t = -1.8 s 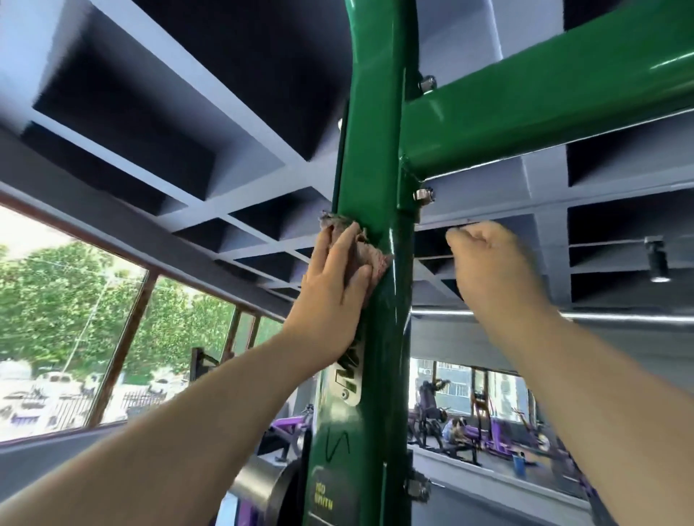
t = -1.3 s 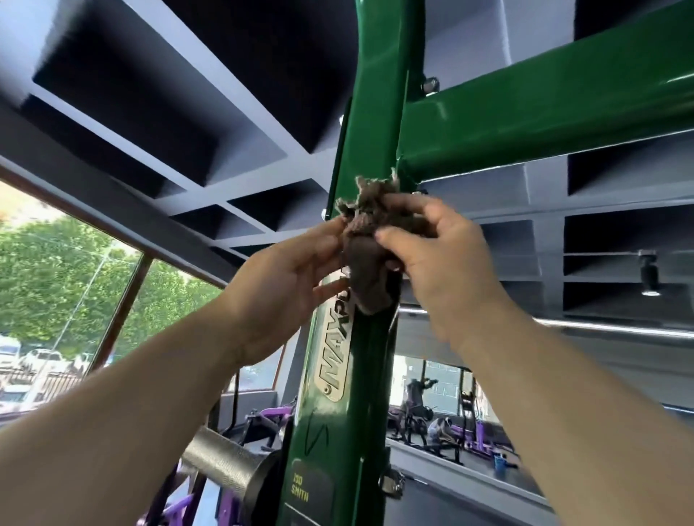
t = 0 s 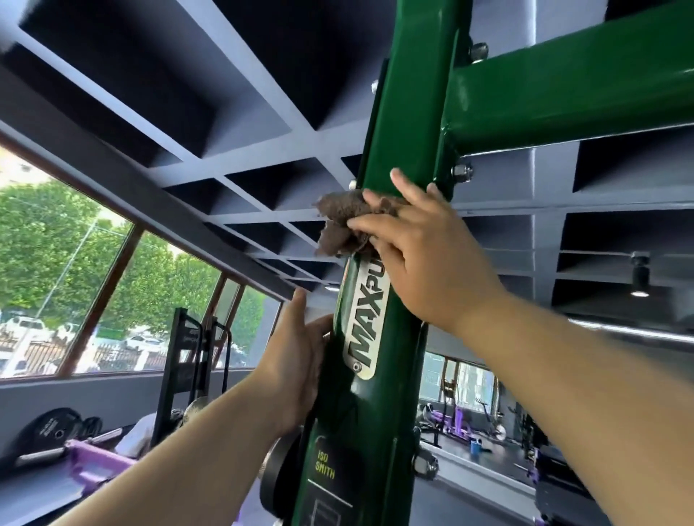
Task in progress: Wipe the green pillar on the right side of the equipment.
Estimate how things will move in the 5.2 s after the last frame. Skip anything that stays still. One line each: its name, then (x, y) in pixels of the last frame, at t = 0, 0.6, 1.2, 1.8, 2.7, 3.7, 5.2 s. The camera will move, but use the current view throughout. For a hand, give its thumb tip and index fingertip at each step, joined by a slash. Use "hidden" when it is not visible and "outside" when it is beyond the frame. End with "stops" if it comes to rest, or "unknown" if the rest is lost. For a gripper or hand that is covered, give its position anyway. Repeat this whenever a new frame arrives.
brown-gray cleaning cloth: (349, 220) (352, 305) (435, 200) (374, 282) (349, 312) (355, 220) (379, 328)
left hand: (309, 290)/(370, 325) (320, 291)/(371, 313) (325, 297)/(365, 337) (320, 291)/(370, 324) (337, 338)/(352, 289) (357, 195)/(358, 205) (406, 339)/(352, 275)
right hand: (378, 239)/(351, 227) (376, 344)/(356, 313) (431, 228)/(436, 189) (370, 326)/(350, 307) (345, 331)/(325, 236) (412, 222)/(408, 173) (411, 386)/(413, 323)

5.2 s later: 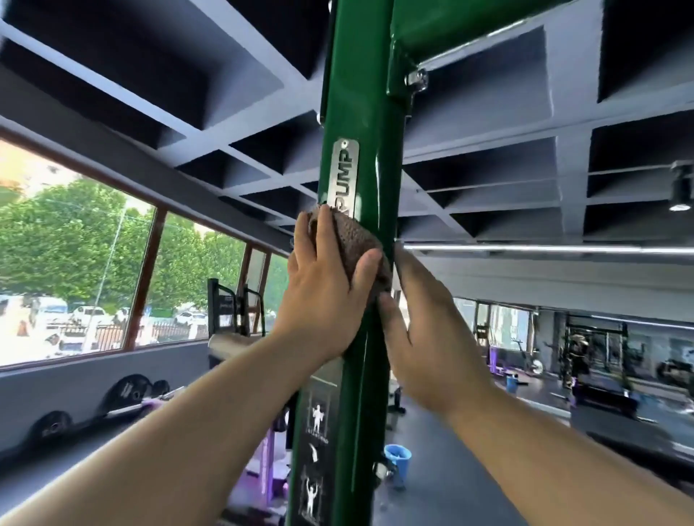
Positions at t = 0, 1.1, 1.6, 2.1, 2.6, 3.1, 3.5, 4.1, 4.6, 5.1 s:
brown-gray cleaning cloth: (349, 247) (442, 131) (393, 149) (392, 185) (366, 278) (364, 255) (326, 144) (320, 148) (314, 249) (307, 281)
left hand: (371, 252)/(321, 204) (428, 168)/(414, 80) (318, 219)/(340, 248) (315, 225)/(339, 266) (319, 227)/(334, 251) (356, 222)/(368, 210) (320, 119)/(319, 117) (328, 125)/(339, 148) (313, 214)/(331, 241) (311, 261)/(323, 297)
right hand: (377, 291)/(374, 236) (439, 129)/(432, 93) (404, 164)/(402, 114) (386, 185)/(393, 144) (397, 293)/(379, 236) (373, 278)/(331, 212) (351, 178)/(340, 134) (341, 206)/(353, 133) (351, 225)/(380, 160) (347, 266)/(387, 197)

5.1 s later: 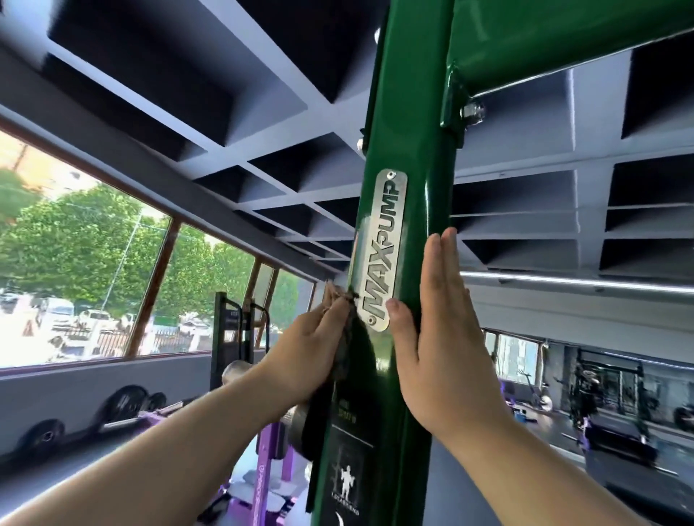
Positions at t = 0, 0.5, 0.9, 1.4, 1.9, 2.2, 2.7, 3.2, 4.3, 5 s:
brown-gray cleaning cloth: (339, 314) (355, 247) (368, 154) (346, 275) (395, 224) (408, 302) (406, 160) (361, 418) (460, 227) (445, 372)
left hand: (346, 293)/(355, 332) (362, 219)/(363, 262) (366, 125)/(373, 159) (344, 240)/(360, 264) (396, 236)/(416, 169) (418, 322)/(428, 259) (417, 179)/(415, 124) (373, 424)/(373, 362) (405, 216)/(385, 179) (458, 211)/(394, 190)
right hand: (393, 306)/(445, 234) (394, 305)/(439, 241) (402, 340)/(438, 272) (409, 360)/(437, 296) (448, 416)/(432, 368) (475, 449)/(459, 413) (442, 418)/(444, 410) (443, 419)/(435, 401) (467, 231)/(472, 183) (446, 381)/(433, 377)

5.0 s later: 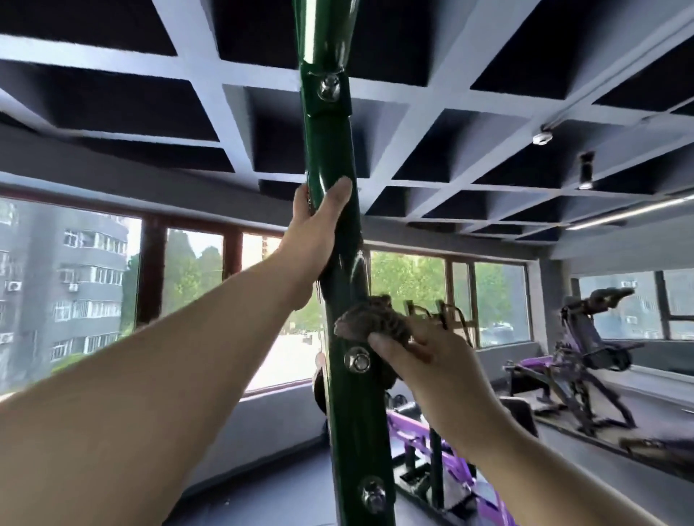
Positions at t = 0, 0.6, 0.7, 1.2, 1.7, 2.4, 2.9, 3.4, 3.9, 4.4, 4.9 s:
brown-gray cleaning cloth: (371, 328) (388, 311) (380, 276) (372, 291) (360, 222) (364, 232) (375, 301) (390, 360) (360, 314) (185, 495) outside
left hand: (351, 176)/(328, 181) (341, 183)/(340, 209) (339, 179)/(334, 211) (342, 178)/(332, 203) (332, 133)/(318, 129) (338, 137)/(313, 137) (368, 252)/(361, 299) (372, 262)/(357, 307) (334, 254)/(337, 246) (190, 425)/(221, 426) outside
right hand: (370, 336)/(357, 333) (377, 298)/(391, 274) (370, 271)/(383, 252) (365, 286)/(368, 249) (357, 220)/(360, 182) (358, 233)/(360, 204) (370, 304)/(370, 278) (374, 352)/(384, 332) (357, 290)/(349, 279) (196, 443)/(232, 401) outside

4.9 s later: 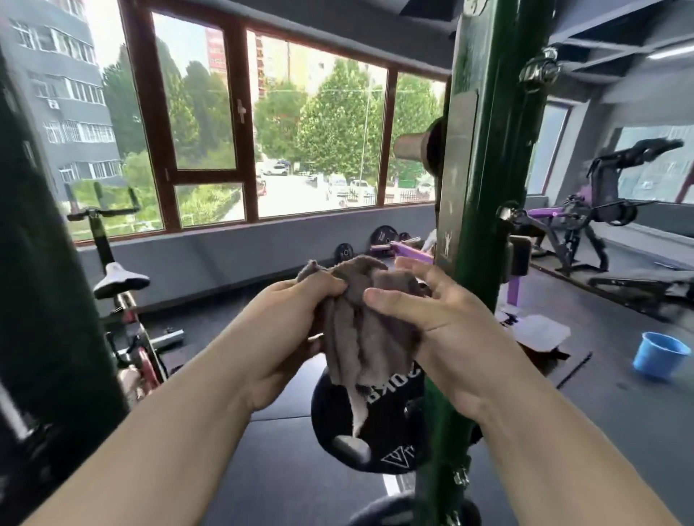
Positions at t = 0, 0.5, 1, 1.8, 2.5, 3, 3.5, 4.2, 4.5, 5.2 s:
brown-gray cleaning cloth: (363, 325) (471, 413) (495, 371) outside (442, 197) (433, 268) (427, 267) (455, 233) (432, 281) (440, 218)
left hand: (344, 294)/(362, 299) (426, 339)/(423, 300) (478, 339)/(485, 316) outside (459, 226)/(450, 169) (441, 263)/(429, 234) (441, 259)/(437, 230) (475, 235)/(432, 199) (445, 276)/(432, 246) (448, 221)/(435, 198)
right hand: (357, 308)/(380, 259) (535, 368)/(540, 338) (618, 265)/(554, 265) outside (533, 138)/(523, 121) (527, 185)/(518, 185) (528, 205)/(498, 192) (528, 236)/(465, 223) (518, 248)/(475, 236) (500, 274)/(474, 264)

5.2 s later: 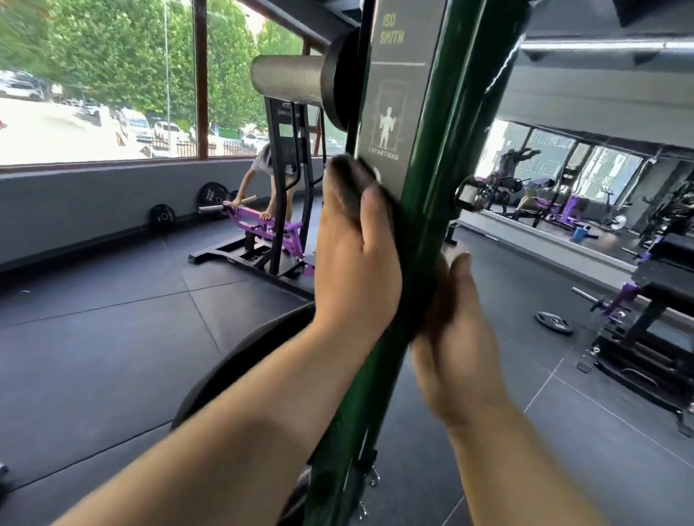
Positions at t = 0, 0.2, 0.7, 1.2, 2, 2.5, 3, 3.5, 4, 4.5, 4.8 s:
brown-gray cleaning cloth: (349, 190) (335, 299) (353, 287) (344, 285) (497, 342) (435, 331) (415, 316) (376, 290) (424, 262) (370, 277) (378, 313)
left hand: (368, 196)/(336, 159) (351, 293)/(331, 257) (338, 229)/(352, 242) (345, 244)/(342, 249) (499, 329)/(542, 329) (399, 198)/(396, 190) (389, 190)/(411, 218) (374, 203)/(411, 217) (375, 211)/(410, 216) (375, 217)/(413, 226) (359, 254)/(382, 276)
right hand: (431, 265)/(392, 251) (428, 258)/(378, 259) (438, 292)/(428, 268) (423, 263)/(391, 255) (511, 316)/(462, 294) (415, 323)/(436, 310) (409, 295)/(391, 303) (373, 269)/(344, 247) (435, 249)/(401, 200) (371, 250)/(342, 245) (358, 278)/(356, 296)

